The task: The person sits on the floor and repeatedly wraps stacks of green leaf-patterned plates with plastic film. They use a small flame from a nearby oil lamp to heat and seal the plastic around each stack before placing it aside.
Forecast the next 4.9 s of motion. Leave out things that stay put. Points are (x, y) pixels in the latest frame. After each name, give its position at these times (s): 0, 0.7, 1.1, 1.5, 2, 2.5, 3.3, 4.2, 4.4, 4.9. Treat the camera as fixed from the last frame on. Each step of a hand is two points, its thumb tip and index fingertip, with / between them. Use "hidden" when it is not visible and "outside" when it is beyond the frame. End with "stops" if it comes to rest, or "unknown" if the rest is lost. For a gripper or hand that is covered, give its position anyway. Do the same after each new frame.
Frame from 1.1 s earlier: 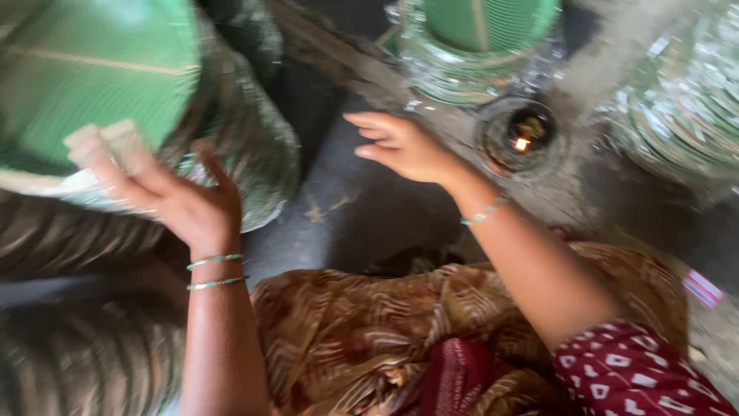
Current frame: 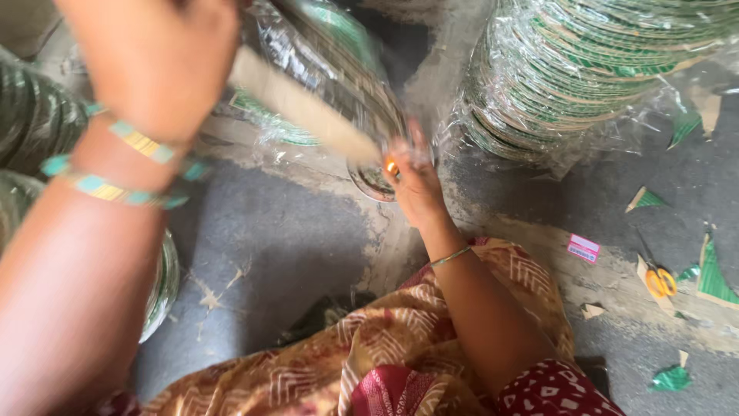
plastic-wrapped bundle of green leaf-patterned plates: (323, 79) (264, 198) (283, 220) (284, 221) (298, 348) (291, 259) (329, 239) (318, 253) (338, 232) (325, 239)
left hand: (182, 16)/(184, 7) (172, 298)/(173, 281) (230, 255)/(189, 276) (243, 270)/(247, 287) (115, 324)/(100, 328) (213, 212)/(205, 205) (268, 173)/(270, 169) (198, 202)/(229, 225) (267, 237)/(270, 244) (271, 236)/(247, 234)
right hand: (401, 159)/(411, 131) (366, 233)/(364, 230) (336, 241)/(359, 223) (356, 238)/(359, 246) (396, 213)/(392, 213) (349, 191)/(347, 193) (383, 178)/(389, 165) (338, 189)/(344, 183) (399, 167)/(397, 168) (389, 181)/(389, 181)

